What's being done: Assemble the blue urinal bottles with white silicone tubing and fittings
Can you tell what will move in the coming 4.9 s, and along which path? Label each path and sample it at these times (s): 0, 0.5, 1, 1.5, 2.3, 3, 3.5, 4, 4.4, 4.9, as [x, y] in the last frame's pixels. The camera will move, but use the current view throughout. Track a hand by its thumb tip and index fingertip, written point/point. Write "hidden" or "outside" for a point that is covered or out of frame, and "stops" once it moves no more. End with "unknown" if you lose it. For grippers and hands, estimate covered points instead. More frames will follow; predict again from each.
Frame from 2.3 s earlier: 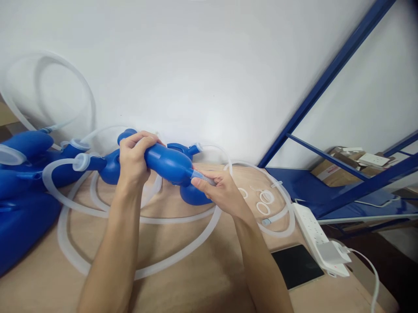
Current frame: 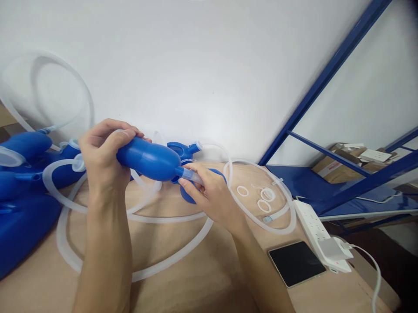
blue funnel receiver with clip: [148, 160] [165, 164] [163, 163] [172, 156] [224, 158] [224, 158] [234, 149] [241, 147] [306, 153] [281, 162]
white corrugated tube with cap: [77, 263] [77, 270] [78, 273] [85, 268] [90, 277] [88, 276] [87, 277] [92, 279] [122, 247] [150, 240]
translucent white lid with ring: hidden [130, 145] hidden hidden [190, 158] [194, 161] [195, 161] [214, 169] [230, 174] [237, 184]
left hand: [135, 134]/[136, 135] [150, 129]/[152, 137] [145, 133]/[143, 140] [141, 128]/[139, 138] [185, 139]/[187, 151] [207, 157]/[195, 166] [207, 151]/[196, 162] [220, 160]/[218, 167] [243, 180]/[232, 190] [270, 202]/[269, 194]
right hand: [181, 179]/[178, 166] [185, 185]/[189, 162] [184, 180]/[187, 163] [187, 175]/[201, 151] [227, 163]/[224, 150] [232, 152]/[228, 153] [247, 144]/[237, 149] [261, 142]/[240, 148] [324, 151]/[301, 151] [294, 151]/[297, 152]

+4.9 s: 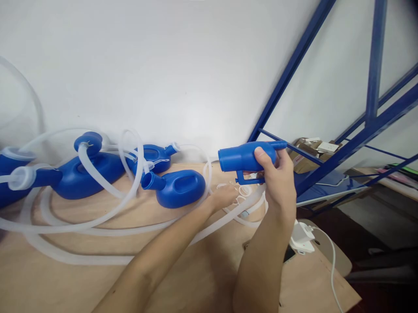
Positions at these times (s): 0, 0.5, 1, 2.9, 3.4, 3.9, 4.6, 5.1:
blue funnel receiver with clip: [248, 157] [231, 156] [173, 148] [187, 168] stops
white corrugated tube with cap: [104, 260] [89, 277] [55, 290] [68, 241] [65, 245] outside outside outside
translucent white lid with ring: [213, 184] [220, 192] stops
left hand: [247, 197]/[245, 189] [208, 155]/[215, 159] [175, 149]/[169, 142] [162, 241]/[184, 197] [172, 197]/[173, 201] [2, 123]/[31, 131] [129, 157]/[129, 150] unknown
right hand: [255, 146]/[260, 147] [237, 145]/[238, 149] [219, 146]/[218, 145] unknown

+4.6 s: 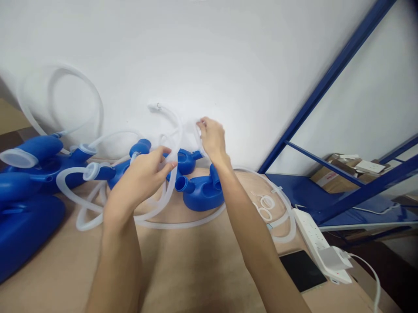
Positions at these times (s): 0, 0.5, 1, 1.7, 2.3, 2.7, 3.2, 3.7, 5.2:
white corrugated tube with cap: [84, 226] [51, 161] [95, 130] [265, 184] [341, 139] [332, 160] [282, 184] [285, 196] [290, 208]
right hand: [199, 122]/[195, 124] [222, 110]/[219, 110] [259, 117]/[264, 113] [233, 179]/[234, 162] [294, 168]/[305, 158] [270, 173]/[285, 169] [247, 200]/[248, 185] [271, 217]/[272, 197] [214, 186]/[212, 163]

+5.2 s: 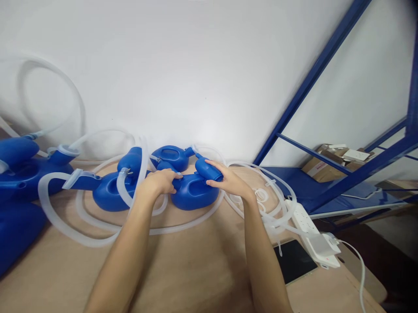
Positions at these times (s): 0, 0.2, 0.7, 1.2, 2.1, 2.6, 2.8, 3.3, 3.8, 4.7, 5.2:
blue funnel receiver with clip: [208, 170] [207, 170] [208, 173] [208, 174] [259, 153] [258, 161] [257, 162] [249, 160] [254, 159] stops
blue urinal bottle: [195, 191] [194, 192] [193, 194] [193, 194] [233, 169] [247, 174] [246, 175] [240, 175] [242, 177] [252, 179] [252, 179]
blue funnel receiver with clip: hidden hidden hidden hidden [174, 174] [172, 174] [173, 174] [172, 174] [174, 176] [207, 165] [214, 166]
translucent white lid with ring: hidden hidden hidden hidden [181, 177] [179, 178] [180, 178] [180, 177] [181, 178] [227, 166] [237, 162]
left hand: [174, 192]/[182, 177] [174, 189]/[177, 169] [173, 188]/[175, 178] [170, 189]/[175, 179] [181, 177]/[180, 155] [176, 180]/[173, 164] [177, 181]/[173, 163] [178, 181]/[174, 164] [174, 188]/[177, 168] [203, 177]/[200, 149] [211, 178]/[202, 157]
right hand: [205, 182]/[203, 159] [206, 184]/[203, 160] [207, 190]/[205, 160] [207, 194]/[202, 162] [242, 166]/[264, 143] [244, 168]/[273, 160] [243, 169]/[272, 163] [238, 169]/[258, 164] [241, 174]/[264, 168] [217, 168]/[213, 155] [234, 151]/[226, 149]

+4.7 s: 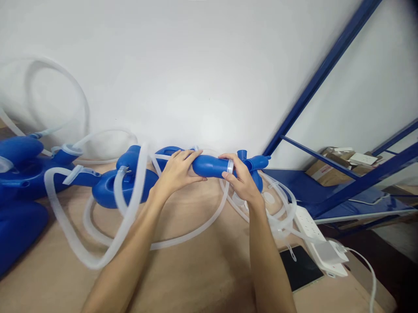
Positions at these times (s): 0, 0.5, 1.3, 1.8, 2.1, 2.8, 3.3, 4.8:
blue funnel receiver with clip: [210, 167] [217, 168] [202, 155] [189, 147] [197, 162] [215, 169] [220, 168] [231, 179]
translucent white lid with ring: [231, 168] [241, 165] [241, 155] [255, 175] [286, 179] hidden hidden hidden
white silicone ring: hidden hidden [222, 144] [205, 134] [217, 159] [237, 165] [243, 165] [253, 172]
small metal hose clamp: hidden hidden hidden hidden hidden [188, 166] [193, 164] [203, 181]
left hand: [206, 178]/[203, 151] [214, 180]/[205, 158] [204, 170]/[193, 159] [193, 160]/[178, 159] [198, 177]/[190, 156] [207, 183]/[202, 152] [193, 163]/[191, 161] [208, 172]/[202, 178]
right hand: [220, 170]/[216, 157] [239, 153]/[230, 151] [215, 160]/[216, 152] [243, 165]/[241, 165] [284, 192]/[286, 191] [217, 166]/[221, 145] [222, 164]/[226, 150] [232, 181]/[232, 154]

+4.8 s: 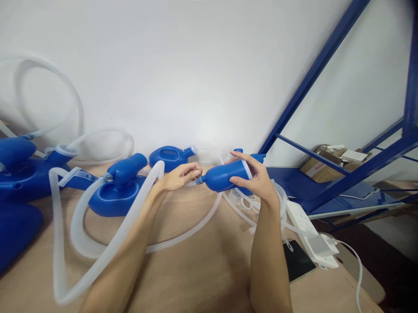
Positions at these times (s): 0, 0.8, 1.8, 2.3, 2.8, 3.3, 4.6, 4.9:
blue funnel receiver with clip: [225, 177] [224, 173] [230, 167] [209, 165] [195, 166] [199, 174] [231, 169] [240, 177]
white silicone ring: [247, 170] [243, 163] [248, 159] [228, 160] [241, 164] hidden hidden hidden
left hand: [204, 171]/[198, 177] [201, 169]/[196, 174] [199, 166]/[196, 172] [207, 175]/[199, 162] [191, 175]/[186, 165] [195, 179]/[188, 166] [213, 178]/[216, 162] [210, 171]/[213, 170]
right hand: [227, 178]/[227, 153] [231, 158]/[229, 146] [245, 147]/[237, 150] [222, 157]/[227, 161] [246, 152]/[251, 169] [246, 182]/[249, 178] [229, 162]/[246, 150] [225, 177]/[246, 163]

